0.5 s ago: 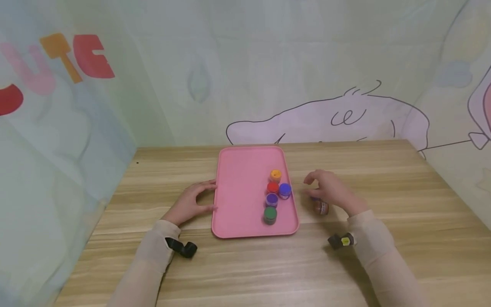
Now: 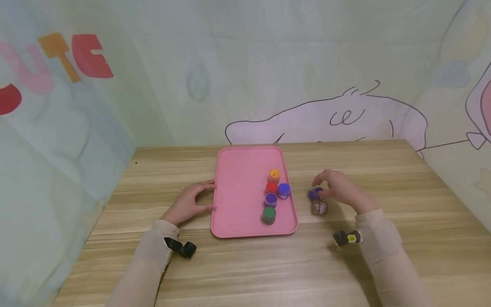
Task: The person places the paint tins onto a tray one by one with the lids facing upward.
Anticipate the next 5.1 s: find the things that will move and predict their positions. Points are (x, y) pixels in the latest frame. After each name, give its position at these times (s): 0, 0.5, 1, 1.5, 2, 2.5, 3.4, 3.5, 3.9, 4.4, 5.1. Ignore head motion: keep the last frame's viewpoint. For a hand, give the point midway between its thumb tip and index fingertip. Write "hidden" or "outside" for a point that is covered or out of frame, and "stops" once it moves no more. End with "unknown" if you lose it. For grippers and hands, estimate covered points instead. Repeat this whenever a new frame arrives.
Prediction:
dark blue paint tin: (315, 194) (314, 194) (313, 192) (312, 190) (310, 186) (307, 184) (295, 194) (295, 194) (289, 200) (287, 203) (286, 203)
right hand: (305, 191) (306, 193) (303, 193) (303, 191) (301, 187) (297, 185) (285, 195) (284, 196) (279, 202) stops

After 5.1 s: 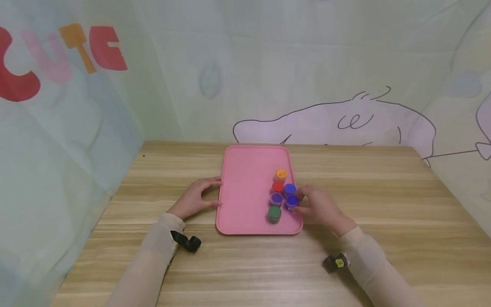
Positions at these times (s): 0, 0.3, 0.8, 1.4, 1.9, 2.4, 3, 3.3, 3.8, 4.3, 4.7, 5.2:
reddish-brown paint tin: (325, 210) (325, 210) (325, 210) (325, 210) (324, 208) (322, 208) (319, 205) (315, 204) (312, 205) (307, 209) (301, 211) (294, 212)
right hand: (283, 204) (283, 204) (289, 201) (306, 202) (309, 209) (311, 209) (307, 206) (304, 206) (300, 208) (296, 212) (290, 213) (285, 214)

